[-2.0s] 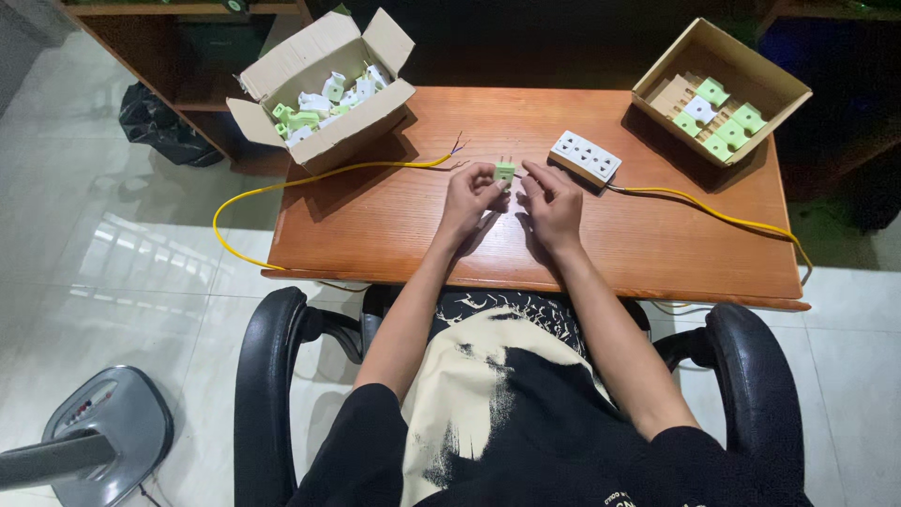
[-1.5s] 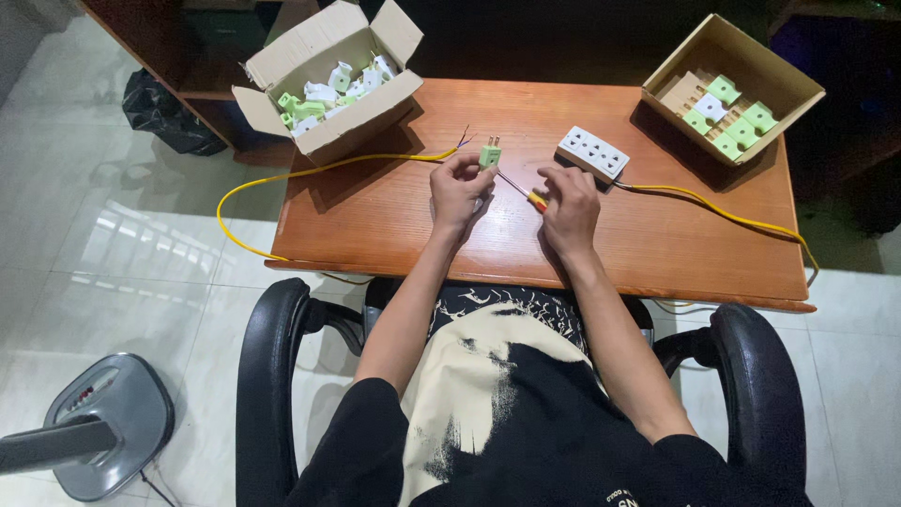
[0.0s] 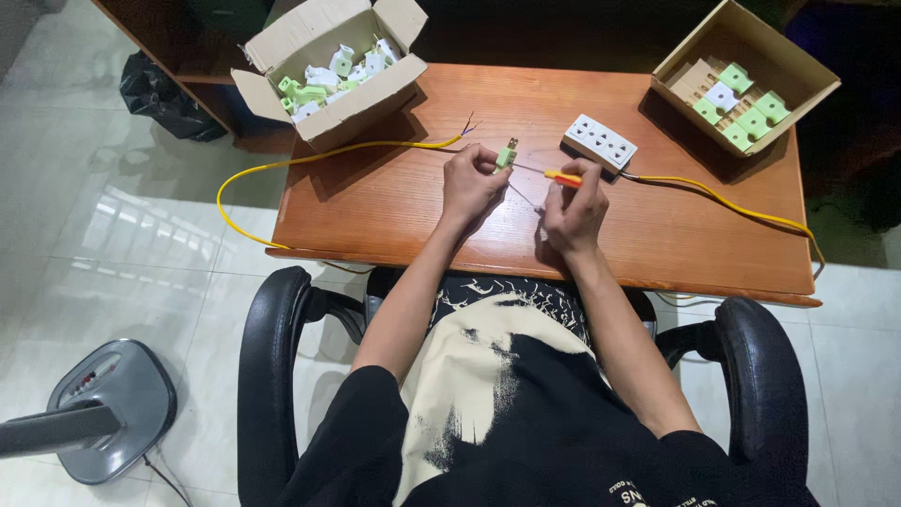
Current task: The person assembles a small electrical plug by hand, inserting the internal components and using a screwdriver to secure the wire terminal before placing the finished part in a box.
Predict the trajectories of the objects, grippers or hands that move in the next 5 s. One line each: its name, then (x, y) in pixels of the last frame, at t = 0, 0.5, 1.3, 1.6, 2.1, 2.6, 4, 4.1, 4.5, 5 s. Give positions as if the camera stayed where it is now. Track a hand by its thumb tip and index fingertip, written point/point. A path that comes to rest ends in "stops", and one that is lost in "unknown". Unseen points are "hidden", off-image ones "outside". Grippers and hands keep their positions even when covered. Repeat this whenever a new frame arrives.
right hand: (555, 185)/(563, 172) (542, 172)/(567, 183) (546, 170)/(567, 174) (550, 166)/(567, 178) (554, 163)/(569, 178) (552, 170)/(572, 152) (548, 169)/(564, 176) (537, 174)/(553, 173) (538, 177)/(556, 174) (539, 176)/(560, 174)

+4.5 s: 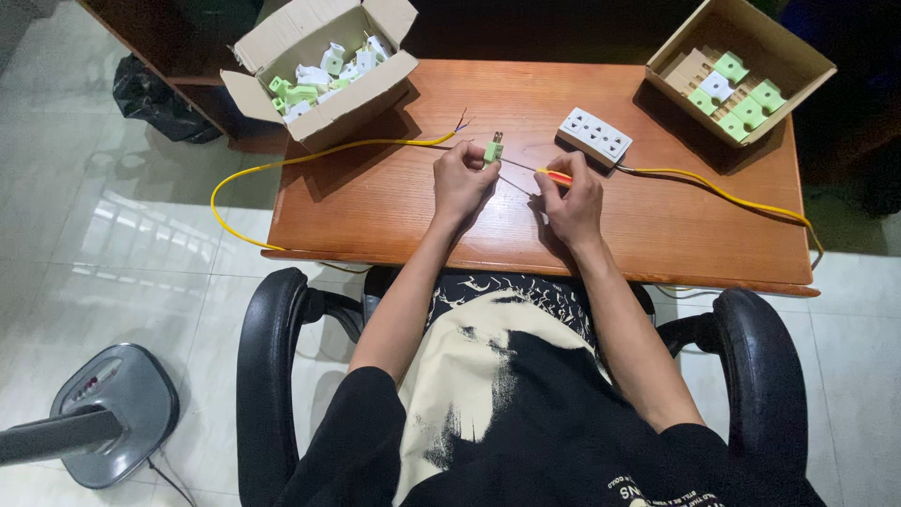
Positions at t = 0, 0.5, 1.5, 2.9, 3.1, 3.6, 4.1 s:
light green two-pin plug: (493, 151) (494, 152) (493, 151) (495, 136) (496, 135) (489, 134) (704, 3)
red and yellow screwdriver: (543, 172) (543, 171) (543, 174) (507, 114) (509, 107) stops
left hand: (499, 166)/(487, 155) (499, 166)/(488, 155) (498, 167)/(488, 154) (497, 154)/(480, 119) (497, 154)/(481, 121) (492, 149)/(477, 122) (503, 158)/(494, 140)
right hand: (533, 172)/(551, 169) (534, 171)/(555, 169) (534, 171)/(553, 177) (514, 117)/(524, 113) (513, 116)/(522, 111) (512, 111)/(508, 104) (706, 14)/outside

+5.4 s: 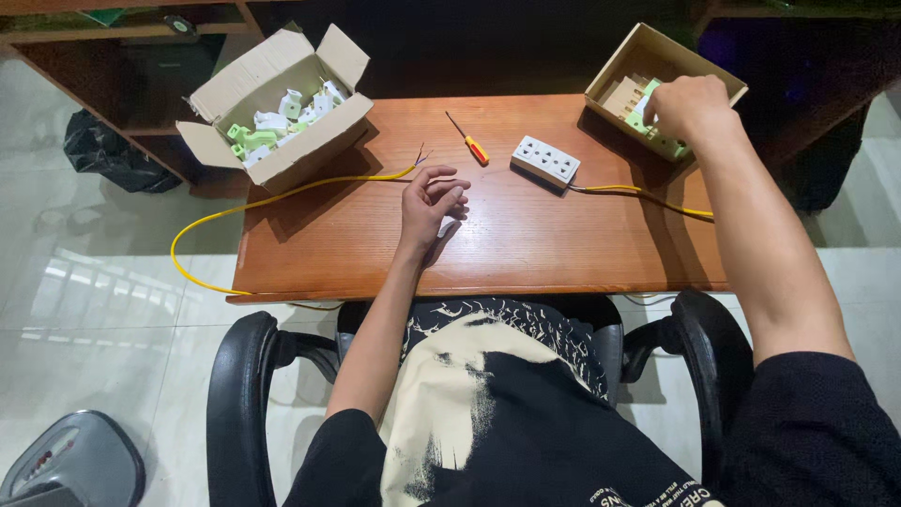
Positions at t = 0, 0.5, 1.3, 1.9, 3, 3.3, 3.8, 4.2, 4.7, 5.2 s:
left hand: (461, 188)/(455, 174) (464, 192)/(460, 175) (264, 134)/(266, 129) (277, 142)/(274, 119) (440, 190)/(444, 177) (457, 201)/(449, 184) (459, 201)/(455, 188) (453, 193)/(452, 183) stops
right hand: (671, 118)/(643, 125) (604, 125)/(592, 114) (470, 222)/(454, 188) (467, 217)/(454, 190) stops

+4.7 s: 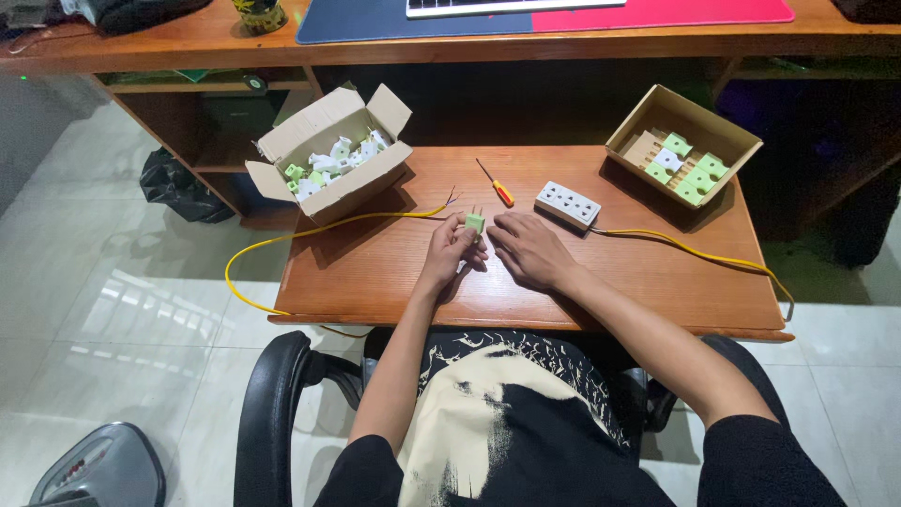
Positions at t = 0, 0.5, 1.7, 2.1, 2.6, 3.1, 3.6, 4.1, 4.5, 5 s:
red and yellow screwdriver: (497, 184) (497, 184) (497, 184) (497, 184) (497, 184) (504, 213) (509, 231) (533, 230) (527, 234) (522, 234)
right hand: (495, 250)/(484, 228) (495, 250)/(484, 228) (495, 249)/(484, 226) (495, 249)/(483, 226) (494, 252)/(485, 223) (494, 248)/(488, 222) (514, 251)/(503, 238) (535, 227)/(517, 219) (517, 236)/(511, 224) (512, 233)/(513, 233)

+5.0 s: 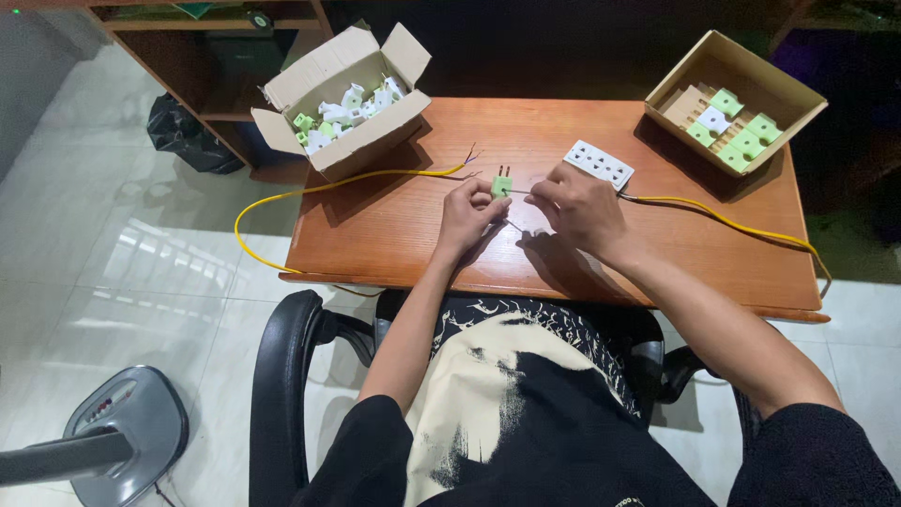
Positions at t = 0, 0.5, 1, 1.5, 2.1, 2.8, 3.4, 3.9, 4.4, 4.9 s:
right hand: (534, 195)/(535, 195) (531, 192)/(526, 176) (532, 195)/(540, 190) (540, 189)/(541, 178) (526, 199)/(533, 174) (534, 188)/(522, 162) stops

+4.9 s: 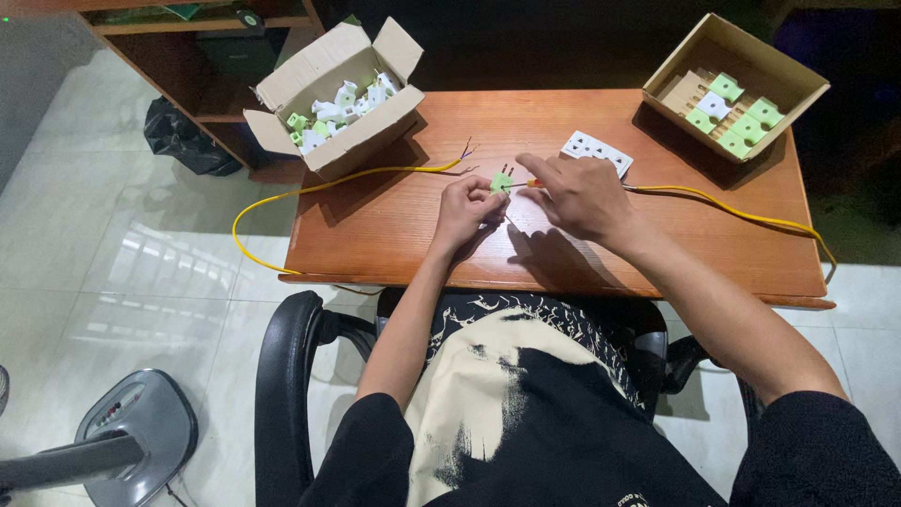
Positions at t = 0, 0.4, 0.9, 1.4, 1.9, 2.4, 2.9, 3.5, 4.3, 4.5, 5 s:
light green two-pin plug: (500, 183) (500, 181) (504, 182) (497, 182) (505, 193) (510, 197) stops
left hand: (508, 197)/(501, 191) (508, 195)/(500, 189) (507, 194)/(502, 192) (504, 194)/(488, 189) (509, 203)/(505, 191) (506, 209)/(505, 193) (505, 213)/(502, 194) (504, 212)/(503, 193) (505, 211)/(504, 188) (518, 197)/(514, 174) (502, 179)/(501, 168)
right hand: (526, 186)/(516, 155) (538, 186)/(510, 160) (538, 180)/(530, 164) (542, 201)/(548, 190) (521, 201)/(515, 185) (519, 208)/(516, 189) (522, 201)/(522, 191) (522, 184)/(519, 172) (534, 187)/(537, 185) (526, 192)/(527, 188) (557, 195)/(565, 178)

